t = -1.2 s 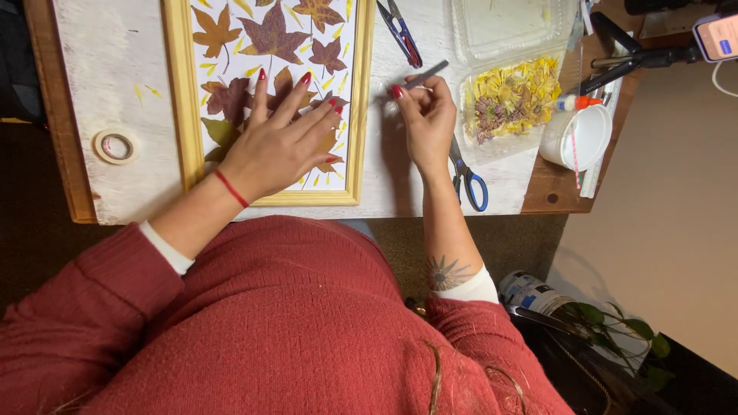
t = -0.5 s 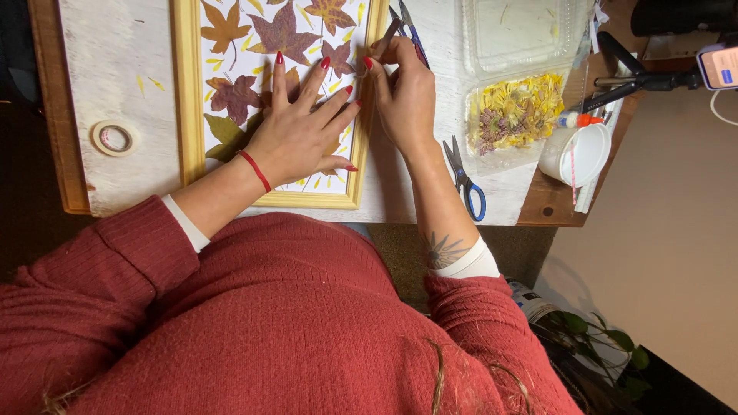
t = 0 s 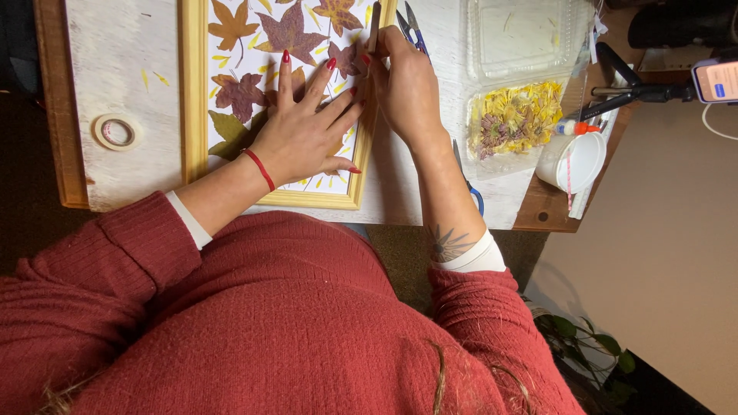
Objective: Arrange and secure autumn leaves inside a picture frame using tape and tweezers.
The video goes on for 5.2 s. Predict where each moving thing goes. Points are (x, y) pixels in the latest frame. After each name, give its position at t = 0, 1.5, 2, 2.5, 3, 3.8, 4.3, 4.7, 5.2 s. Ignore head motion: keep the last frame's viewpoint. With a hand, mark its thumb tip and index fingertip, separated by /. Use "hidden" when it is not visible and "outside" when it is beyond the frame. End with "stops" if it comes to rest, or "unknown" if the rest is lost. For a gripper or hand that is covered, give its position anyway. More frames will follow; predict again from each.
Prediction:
metal tweezers: (372, 40) (418, 112) (397, 122) (434, 134) (429, 161) stops
roll of white tape: (115, 131) (115, 131) (115, 131) (125, 130) (135, 125) (309, 212) (313, 212) stops
left hand: (357, 171)/(355, 105) (276, 146)/(257, 84) (147, 135)/(123, 91) (144, 152)/(130, 107) (141, 141)/(122, 102) (304, 243)/(313, 188) (297, 233)/(312, 198) (287, 225)/(309, 197) (293, 222)/(308, 197)
right hand: (367, 54)/(378, 46) (409, 124)/(418, 123) (389, 134)/(399, 127) (422, 144)/(422, 139) (425, 169)/(431, 172) (332, 222)/(339, 209) (335, 226)/(336, 224) (329, 223)/(332, 217) (329, 219)/(340, 217)

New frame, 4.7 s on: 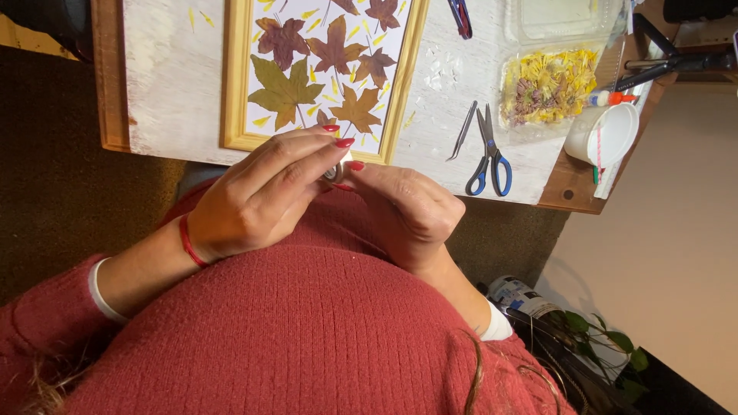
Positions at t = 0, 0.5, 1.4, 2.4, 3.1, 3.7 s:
left hand: (312, 175)/(342, 140) (319, 172)/(340, 141) (331, 185)/(346, 153) (329, 187)/(343, 152) (329, 187)/(341, 148) (338, 186)/(350, 146)
right hand: (356, 177)/(361, 168) (356, 173)/(371, 168) (361, 168)/(373, 173) (364, 162)/(376, 161) (363, 157)/(372, 157) (389, 146)/(393, 146)

